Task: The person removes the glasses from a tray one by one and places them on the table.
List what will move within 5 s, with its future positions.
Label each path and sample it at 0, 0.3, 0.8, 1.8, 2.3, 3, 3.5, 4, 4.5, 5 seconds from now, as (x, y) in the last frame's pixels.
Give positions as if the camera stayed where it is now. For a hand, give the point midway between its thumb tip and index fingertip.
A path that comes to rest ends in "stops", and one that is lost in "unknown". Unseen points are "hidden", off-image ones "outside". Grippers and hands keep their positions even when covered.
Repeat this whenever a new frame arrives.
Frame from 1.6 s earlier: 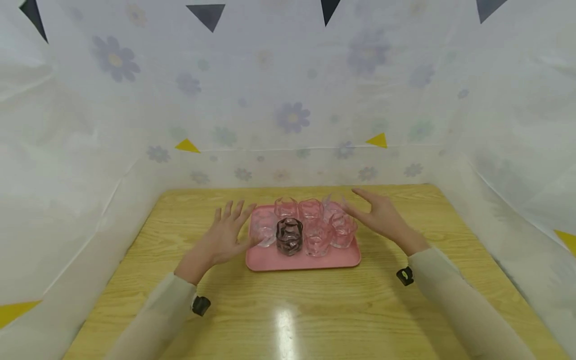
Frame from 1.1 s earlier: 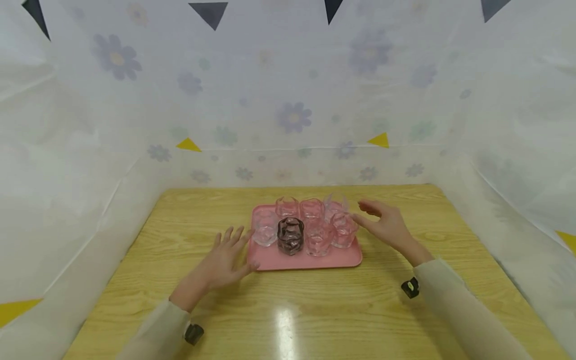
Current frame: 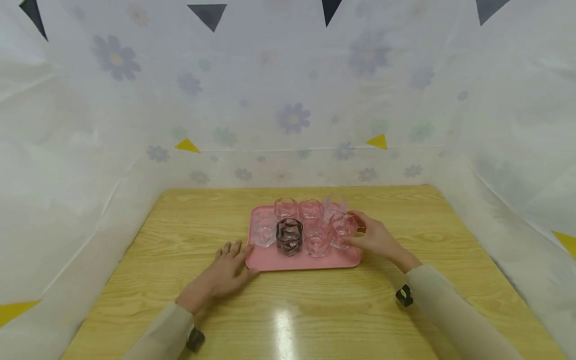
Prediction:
pink faceted glass: (343, 231) (343, 231) (343, 229) (380, 216) (414, 210) (435, 210) (438, 212) stops
right hand: (346, 226) (345, 227) (344, 228) (384, 209) (418, 207) (443, 206) (446, 207) (446, 206) (439, 191) (394, 193)

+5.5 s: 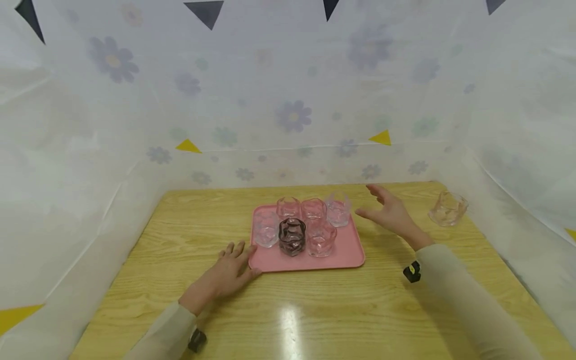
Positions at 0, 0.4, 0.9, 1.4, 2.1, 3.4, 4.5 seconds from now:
clear faceted glass: (338, 212) (338, 212) (338, 211) (339, 211) (340, 209) (386, 207) (413, 211)
right hand: (365, 198) (350, 204) (345, 206) (342, 204) (340, 204) (392, 199) (418, 205)

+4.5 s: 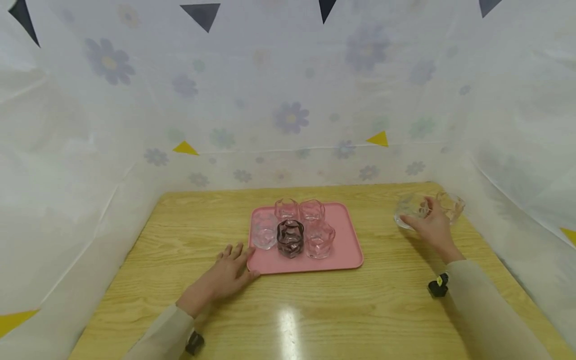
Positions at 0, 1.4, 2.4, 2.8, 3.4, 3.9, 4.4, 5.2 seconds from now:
pink faceted glass: (320, 240) (320, 240) (320, 240) (320, 240) (320, 240) (322, 239) (322, 238) (349, 220)
right hand: (416, 205) (424, 203) (354, 216) (336, 230) (323, 236) (319, 236) (320, 236) (350, 214)

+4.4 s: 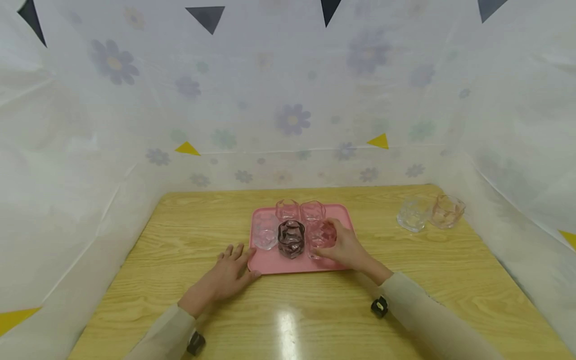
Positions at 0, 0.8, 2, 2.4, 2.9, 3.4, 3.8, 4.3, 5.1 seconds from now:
pink faceted glass: (322, 239) (350, 221) (385, 217) stops
right hand: (320, 236) (351, 215) (385, 208) (388, 207) (388, 206) (390, 206) (385, 209) (347, 215) (323, 215)

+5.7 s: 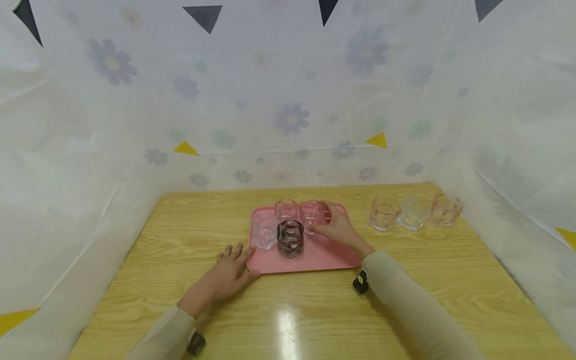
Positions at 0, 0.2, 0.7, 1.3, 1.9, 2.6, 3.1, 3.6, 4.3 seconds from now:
pink faceted glass: (312, 217) (313, 217) (313, 217) (321, 218) (349, 223) (381, 230) (406, 234) (429, 234) (453, 233)
right hand: (316, 214) (315, 214) (315, 215) (321, 215) (351, 220) (384, 228) (409, 233) (434, 232) (459, 231)

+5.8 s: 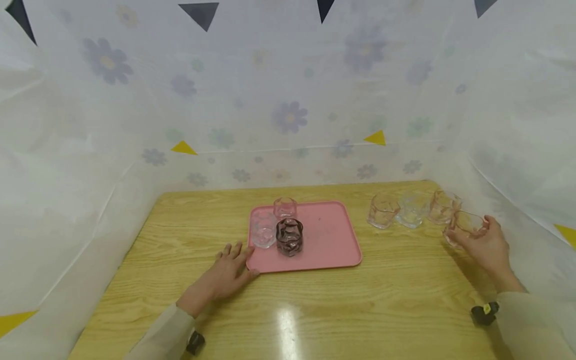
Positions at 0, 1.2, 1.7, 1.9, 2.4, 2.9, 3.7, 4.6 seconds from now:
dark smoky faceted glass: (290, 237) (290, 237) (290, 237) (290, 237) (290, 237) (290, 238) (291, 237) (307, 230)
right hand: (471, 221) (356, 213) (322, 218) (311, 223) (299, 230) (295, 234) (291, 235) (309, 229)

